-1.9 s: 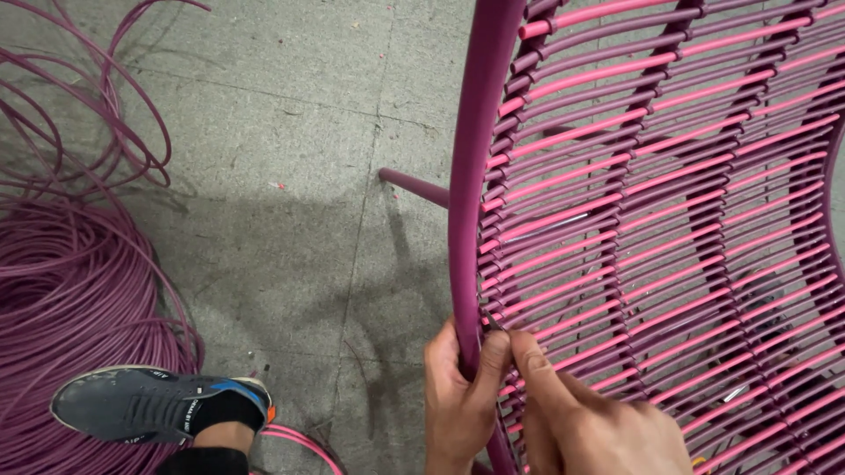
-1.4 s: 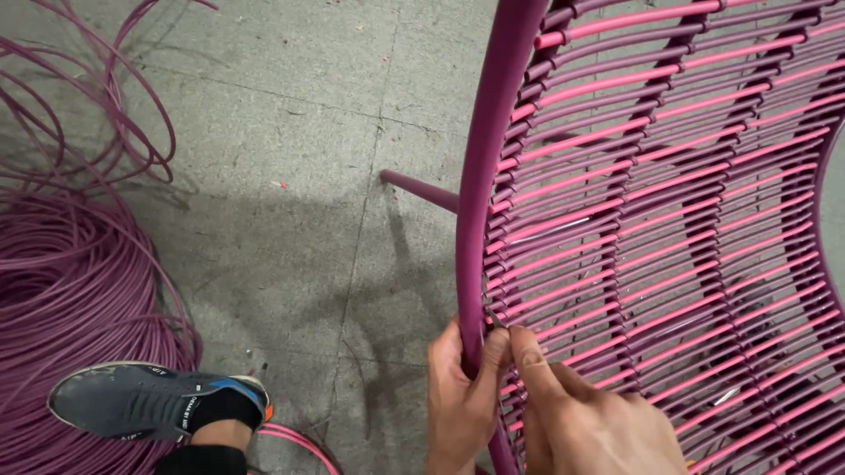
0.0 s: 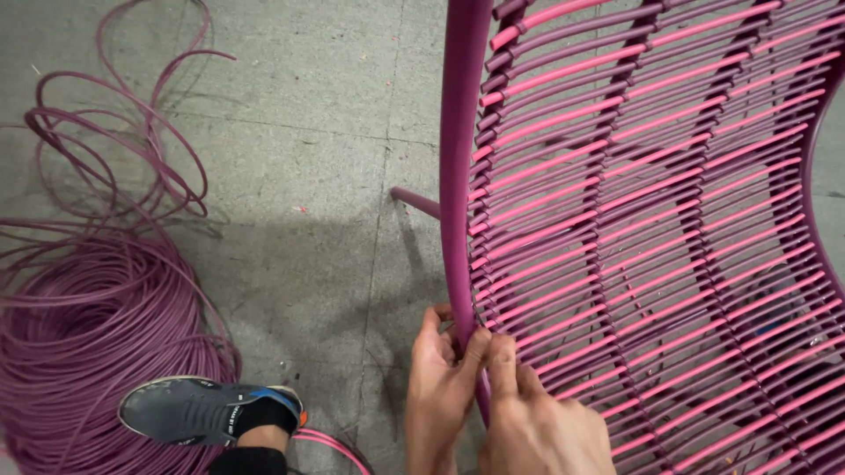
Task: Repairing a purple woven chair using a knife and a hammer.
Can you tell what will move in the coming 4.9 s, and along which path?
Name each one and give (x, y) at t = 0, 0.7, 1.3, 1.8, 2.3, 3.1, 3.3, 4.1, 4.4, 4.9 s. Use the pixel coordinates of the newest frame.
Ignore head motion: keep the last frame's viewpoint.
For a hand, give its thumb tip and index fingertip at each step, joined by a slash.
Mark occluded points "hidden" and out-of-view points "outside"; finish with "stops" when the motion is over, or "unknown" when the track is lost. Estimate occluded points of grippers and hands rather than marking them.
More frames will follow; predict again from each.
knife with wooden handle: (482, 329) (531, 356) (522, 356) (514, 353) (514, 349) (507, 341) (502, 341) (519, 342) (511, 339) (508, 342)
left hand: (487, 330)/(472, 306) (509, 366)/(499, 295) (515, 357)/(502, 322) (513, 350)/(514, 326) (512, 347)/(515, 328) (507, 336)/(510, 325) (505, 337)/(508, 321) (516, 347)/(501, 306) (516, 336)/(505, 311) (510, 331)/(498, 306)
right hand: (506, 412)/(505, 324) (553, 384)/(551, 360) (546, 416)/(528, 378) (551, 426)/(534, 366) (541, 421)/(532, 365) (516, 374)/(505, 368) (525, 404)/(512, 363) (535, 385)/(521, 327) (546, 388)/(527, 338) (543, 390)/(528, 345)

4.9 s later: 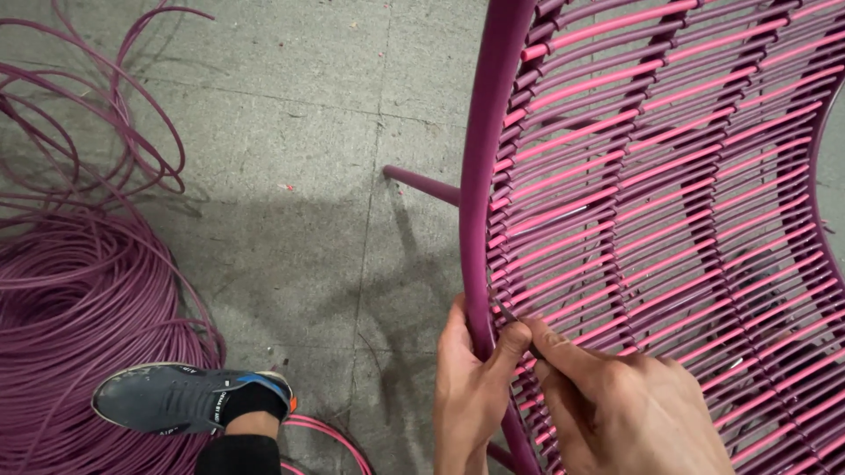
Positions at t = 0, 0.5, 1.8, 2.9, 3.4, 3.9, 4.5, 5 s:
knife with wooden handle: (520, 329) (511, 318) hidden (515, 323) (511, 320) (533, 332) (566, 351) (545, 300)
left hand: (528, 318)/(511, 291) (522, 318)/(507, 296) (507, 312)/(504, 296) (525, 331)/(504, 291) (519, 336)/(502, 288) (509, 329)/(519, 314) (532, 339)/(519, 289) (550, 334)/(511, 280)
right hand: (558, 378)/(540, 332) (558, 384)/(541, 332) (492, 356)/(516, 323) (544, 390)/(533, 327) (531, 387)/(531, 325) (507, 395)/(527, 321) (597, 376)/(594, 329) (591, 304)/(584, 313)

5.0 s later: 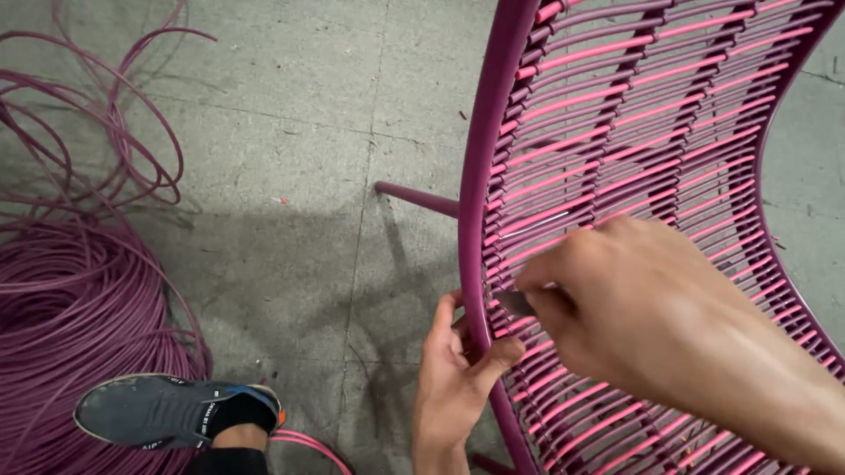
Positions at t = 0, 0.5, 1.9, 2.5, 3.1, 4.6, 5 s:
knife with wooden handle: (518, 303) (496, 290) hidden (606, 274) (538, 326) (500, 312) (500, 311)
left hand: (524, 338)/(487, 289) (515, 331)/(461, 270) (503, 331)/(481, 282) (505, 328)/(450, 267) (508, 310)/(468, 273) (493, 317)/(470, 278) (497, 317)/(477, 286)
right hand: (560, 305)/(554, 315) (526, 285)/(522, 287) (510, 316)/(510, 277) (600, 311)/(590, 257) (555, 361)/(536, 307) (524, 381)/(523, 317) (516, 369)/(521, 324)

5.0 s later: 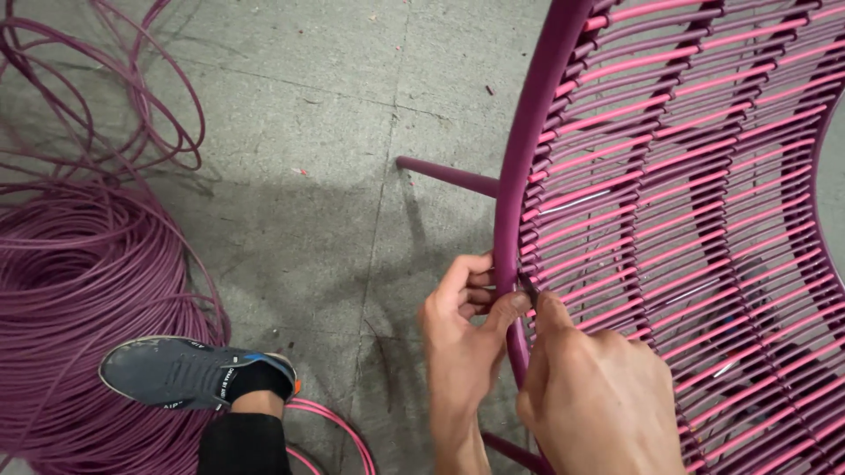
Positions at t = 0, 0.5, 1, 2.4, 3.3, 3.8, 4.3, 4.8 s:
knife with wooden handle: (531, 290) (535, 295) (534, 295) (533, 289) (528, 303) (621, 349) (603, 278) (590, 260)
left hand: (528, 296)/(508, 264) (532, 296)/(514, 273) (531, 293)/(515, 271) (530, 288)/(519, 272) (516, 296)/(499, 249) (516, 291)/(504, 255) (520, 302)/(515, 271) (531, 288)/(516, 267)
right hand: (547, 349)/(552, 305) (555, 343)/(557, 314) (551, 339)/(555, 306) (543, 327)/(551, 306) (543, 365)/(552, 318) (617, 368)/(618, 325) (574, 294)/(586, 271) (561, 278)/(584, 255)

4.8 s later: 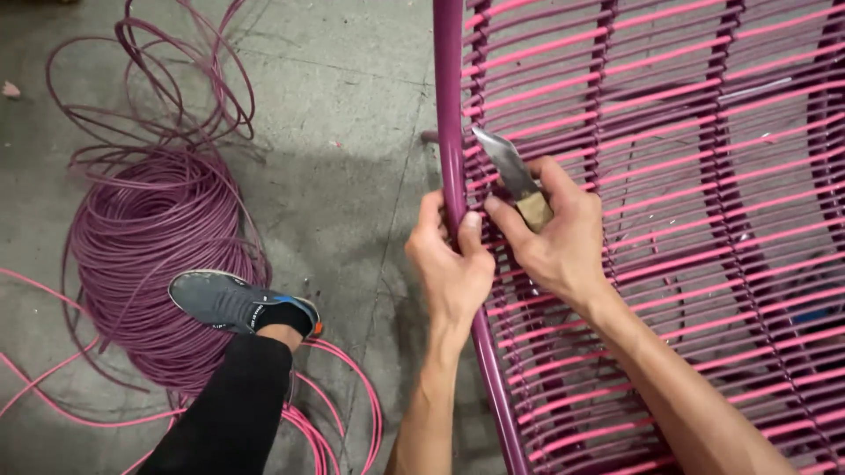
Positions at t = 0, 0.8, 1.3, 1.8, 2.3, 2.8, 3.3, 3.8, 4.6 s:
knife with wooden handle: (519, 187) (510, 178) (493, 186) (491, 220) (492, 217) (544, 271) (502, 261) (498, 253) (493, 251)
left hand: (473, 214)/(464, 196) (467, 228)/(467, 205) (459, 223)/(458, 198) (457, 236)/(453, 203) (463, 223)/(459, 202) (459, 233)/(463, 203) (477, 239)/(484, 235) (481, 239)/(487, 241) (476, 237)/(486, 242)
right hand: (492, 201)/(515, 183) (480, 205)/(496, 178) (473, 213)/(487, 170) (473, 218)/(500, 232) (478, 221)/(501, 230) (527, 278)/(529, 235) (508, 285)/(509, 227) (507, 283)/(504, 229) (501, 276)/(508, 275)

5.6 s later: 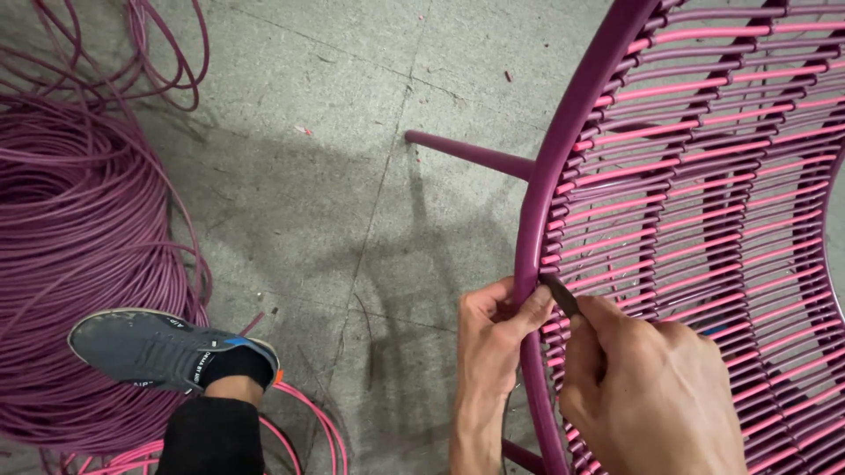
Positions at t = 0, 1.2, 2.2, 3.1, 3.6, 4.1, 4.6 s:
knife with wooden handle: (564, 298) (549, 292) (549, 292) (581, 281) (570, 275) stops
left hand: (552, 291)/(554, 288) (542, 290)/(550, 285) (547, 292)/(550, 274) (586, 284)/(570, 274) (583, 281)/(567, 271) (583, 283)/(569, 280) (581, 282)/(566, 272)
right hand: (584, 329)/(589, 338) (552, 320)/(562, 313) (562, 332)/(567, 307) (607, 314)/(597, 272) (602, 315)/(592, 284) stops

